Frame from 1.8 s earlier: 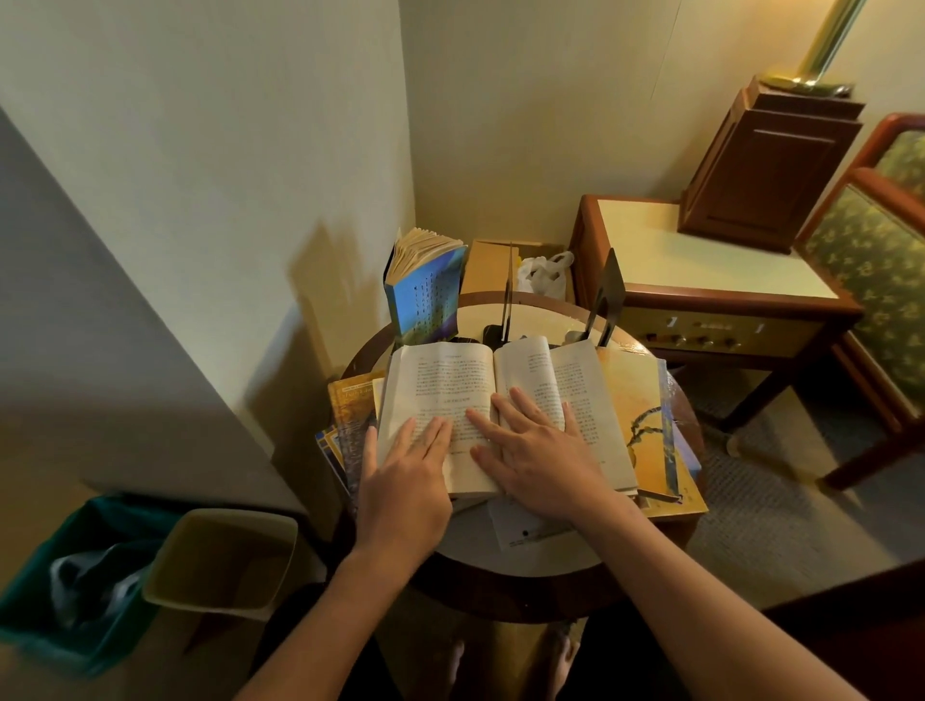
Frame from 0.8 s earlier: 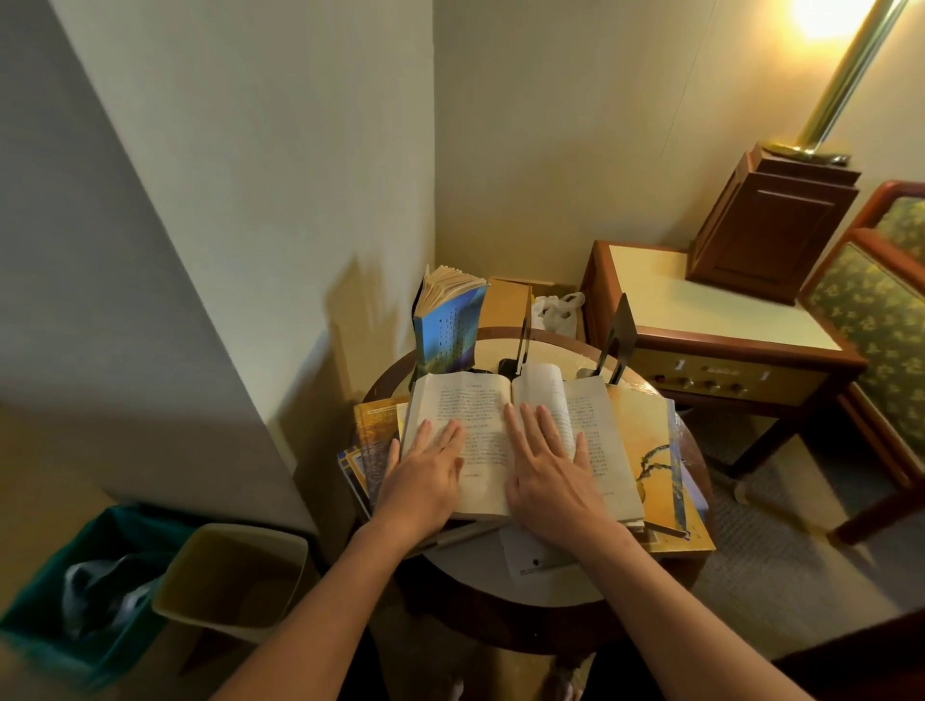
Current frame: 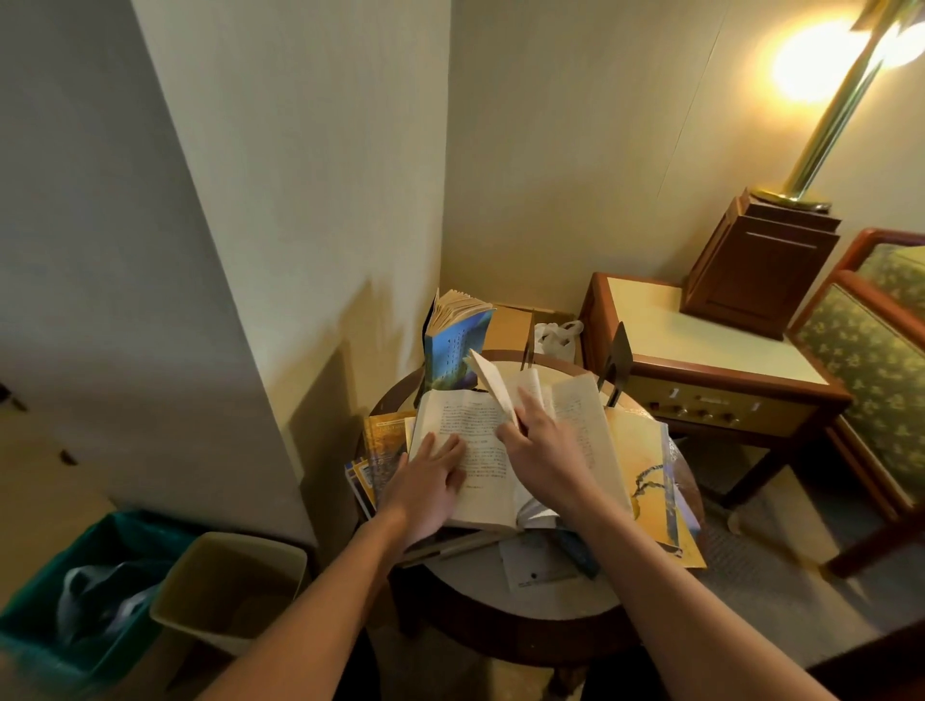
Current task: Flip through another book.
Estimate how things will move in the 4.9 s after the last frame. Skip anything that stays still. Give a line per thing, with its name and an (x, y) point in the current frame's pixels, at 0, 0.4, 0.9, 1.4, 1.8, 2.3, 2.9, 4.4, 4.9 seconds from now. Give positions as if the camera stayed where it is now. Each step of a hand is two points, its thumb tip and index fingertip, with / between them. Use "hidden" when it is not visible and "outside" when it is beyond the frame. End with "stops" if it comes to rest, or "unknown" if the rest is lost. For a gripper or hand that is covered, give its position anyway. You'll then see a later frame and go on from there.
left hand: (464, 465)/(464, 433) (429, 458)/(428, 433) (467, 464)/(474, 431) (463, 434)/(474, 393) (466, 479)/(466, 436) (467, 436)/(467, 393) (469, 475)/(467, 425) (465, 463)/(470, 437) (462, 453)/(443, 416)
right hand: (496, 416)/(512, 378) (491, 458)/(492, 425) (481, 479)/(481, 438) (485, 475)/(483, 438) (484, 477)/(483, 440) (485, 473)/(484, 436) (486, 471)/(483, 436) (521, 405)/(510, 406) (475, 474)/(482, 430)

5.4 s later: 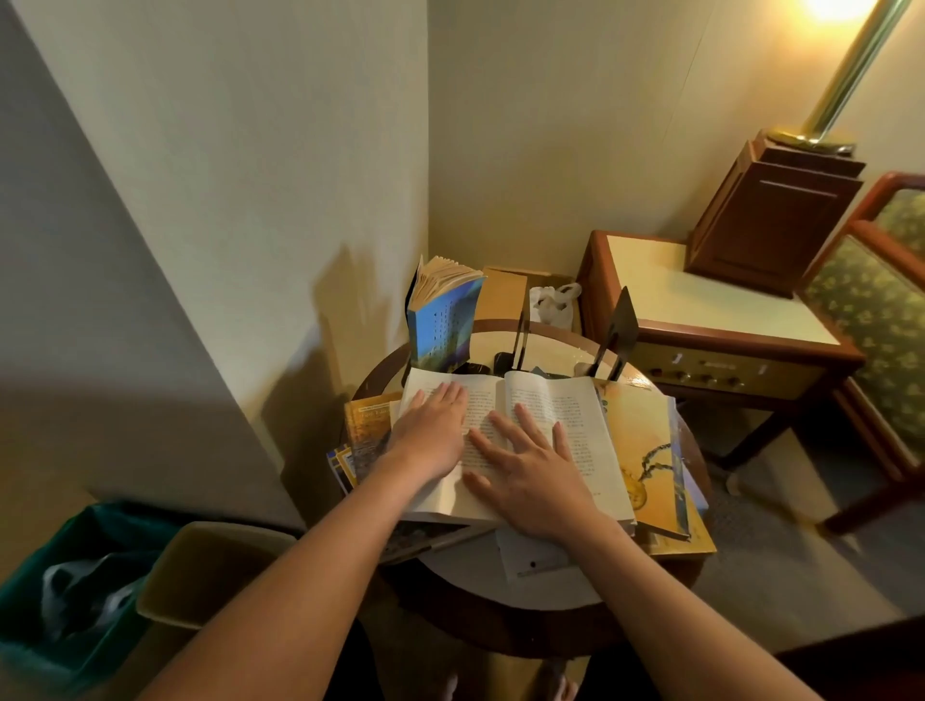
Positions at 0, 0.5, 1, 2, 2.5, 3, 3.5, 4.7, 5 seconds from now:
gray paperback book: (502, 445) (501, 446) (503, 446) (504, 445) (505, 445) (504, 447) (500, 445) (482, 473) (490, 464)
left hand: (451, 417)/(463, 374) (459, 478)/(460, 422) (449, 429)/(460, 382) (449, 431)/(457, 397) (451, 467)/(435, 413) (453, 464)/(418, 416) (450, 471)/(421, 413) (425, 491)/(428, 434) (427, 469)/(443, 400)
right hand: (467, 469)/(471, 421) (469, 467)/(471, 422) (478, 461)/(472, 421) (477, 461)/(470, 422) (477, 464)/(470, 424) (493, 469)/(513, 413) (522, 457)/(591, 424) (532, 498)/(580, 439) (554, 467)/(565, 397)

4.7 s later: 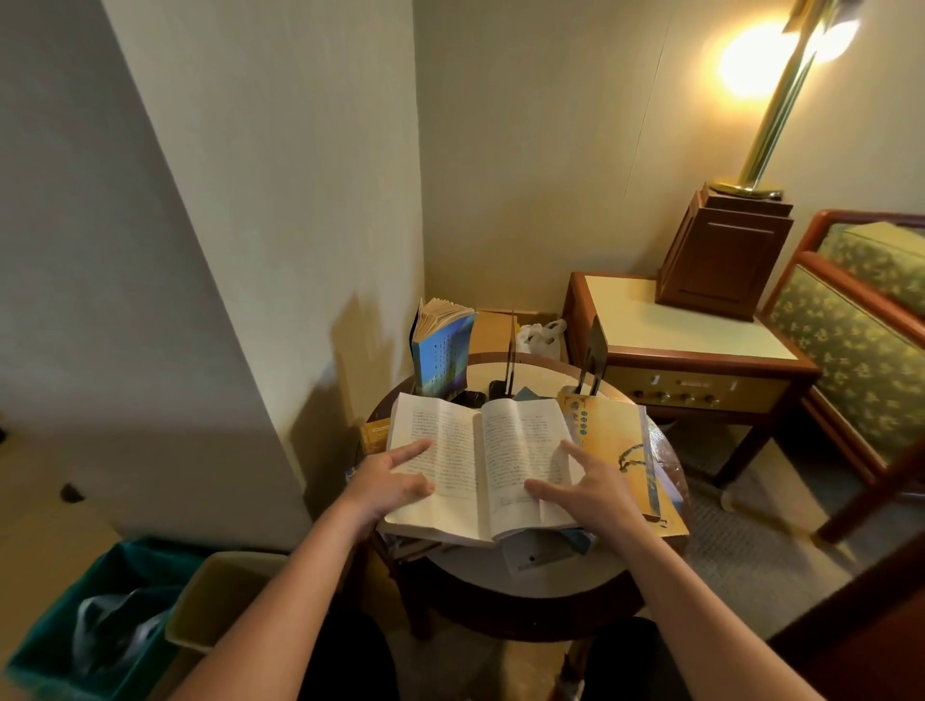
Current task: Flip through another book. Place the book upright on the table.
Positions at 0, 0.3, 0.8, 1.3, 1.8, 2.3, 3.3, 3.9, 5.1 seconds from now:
gray paperback book: (481, 470) (487, 459) (532, 444) (525, 441) (515, 446) (505, 432) (557, 427) (494, 318) (486, 348)
left hand: (434, 486)/(434, 440) (436, 464)/(446, 410) (531, 450)/(549, 451) (511, 414)/(478, 375) (502, 414)/(483, 364) (493, 394)/(471, 349) (496, 383)/(510, 369) (454, 284)/(462, 279) (459, 347)/(469, 310)
right hand: (523, 485)/(562, 438) (539, 456)/(545, 401) (525, 423)/(557, 375) (543, 430)/(547, 383) (531, 383)/(533, 356) (523, 403)/(529, 371) (545, 420)/(538, 354) (545, 427)/(560, 398) (545, 427)/(563, 393)

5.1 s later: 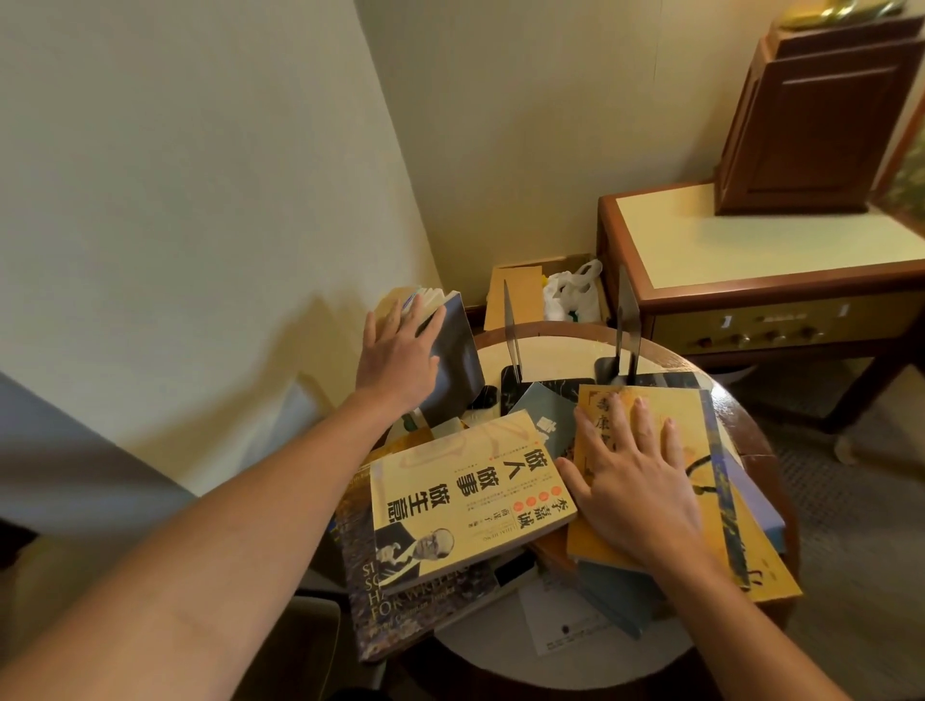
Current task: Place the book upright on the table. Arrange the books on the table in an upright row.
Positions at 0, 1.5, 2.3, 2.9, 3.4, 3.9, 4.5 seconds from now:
gray paperback book: (448, 361) (408, 364) stops
cream book with black Chinese title: (470, 494) (459, 506) (408, 497) (390, 487) (445, 459) (508, 426) (470, 334)
left hand: (436, 350)/(439, 298) (454, 534)/(408, 457) (376, 480)/(384, 407) (300, 459)/(312, 414) (383, 501)/(419, 485) (459, 463)/(447, 411) (386, 366)/(395, 326)
right hand: (557, 454)/(582, 395) (482, 511)/(525, 472) (429, 443)/(418, 399) (344, 444)/(352, 382) (398, 460)/(426, 382) (512, 414)/(507, 339) (451, 309)/(448, 266)

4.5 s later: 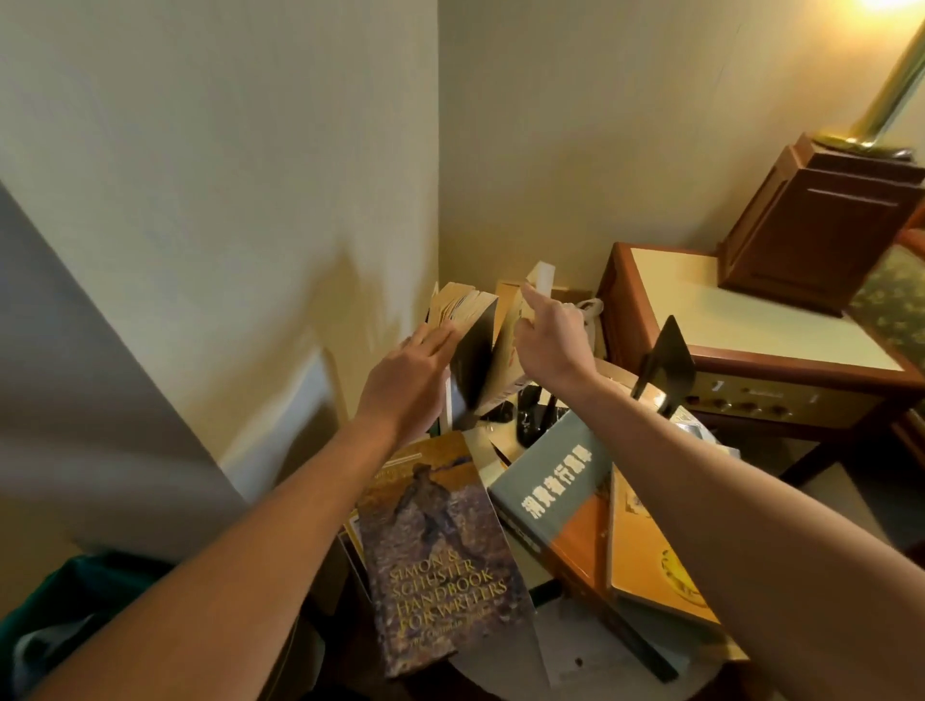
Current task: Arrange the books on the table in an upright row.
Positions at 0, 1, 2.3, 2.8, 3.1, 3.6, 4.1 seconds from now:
cream book with black Chinese title: (512, 347) (465, 365) (473, 366) (519, 373) stops
yellow-orange book with branch picture: (665, 535) (665, 535) (665, 535) (665, 535) (665, 535) (672, 511) (683, 529)
left hand: (442, 363)/(458, 323) (454, 361)/(446, 318) (460, 368)/(446, 322) (498, 413)/(477, 363) (568, 500)/(555, 433) (667, 579)/(641, 510) (684, 619)/(653, 542)
right hand: (530, 321)/(530, 277) (460, 322)/(463, 293) (467, 332)/(487, 302) (504, 389)/(518, 343) (609, 481)/(614, 432) (699, 559)/(729, 509) (728, 577)/(748, 519)

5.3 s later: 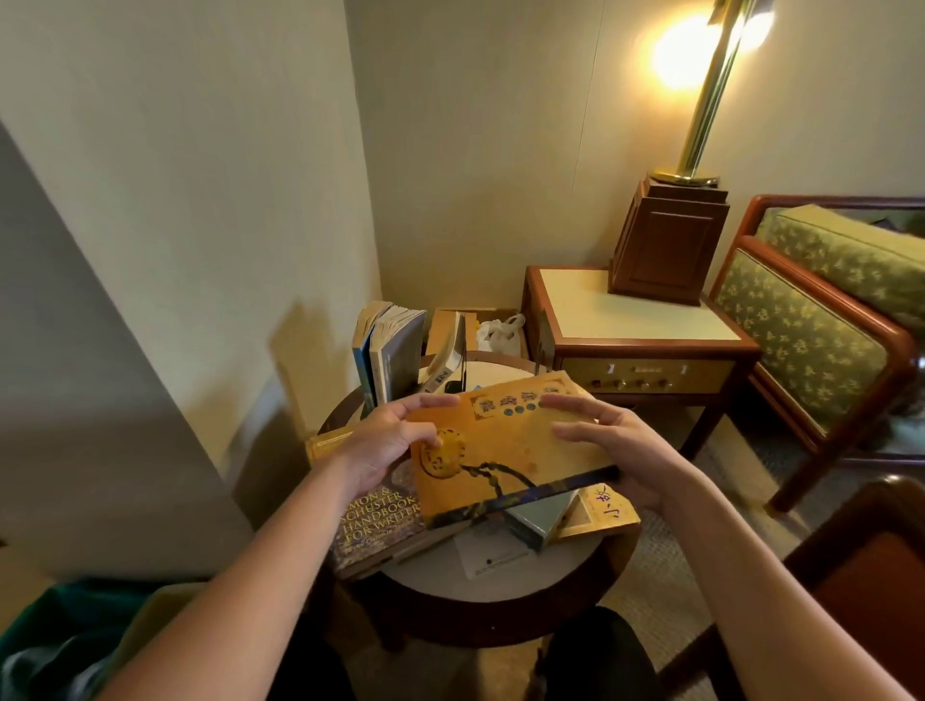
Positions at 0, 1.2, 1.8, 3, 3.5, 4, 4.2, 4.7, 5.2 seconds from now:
cream book with black Chinese title: (448, 361) (414, 341) (409, 356) (407, 357) (433, 361) stops
yellow-orange book with branch picture: (513, 445) (434, 360) (424, 338) (419, 351) (436, 352) (444, 368) stops
Simon & Schuster Handbook for Writers: (373, 499) (373, 499) (373, 499) (373, 499) (373, 499) (376, 485) (370, 487) (363, 481) (357, 492)
teal and orange book: (535, 517) (535, 517) (535, 517) (535, 517) (535, 517) (511, 459) (501, 460) stops
left hand: (447, 437)/(462, 404) (398, 365)/(394, 341) (376, 357)/(384, 329) (371, 361)/(379, 322) (375, 394)/(375, 350) (364, 480)/(338, 450) (365, 498)/(331, 464) (362, 484)/(334, 440) (337, 510)/(341, 466)
right hand: (553, 429)/(542, 401) (450, 315)/(443, 290) (431, 309)/(417, 288) (406, 372)/(408, 334) (425, 385)/(428, 369) (427, 436)/(426, 418) (409, 474)/(402, 455) (393, 518)/(396, 476) (374, 533)/(390, 465)

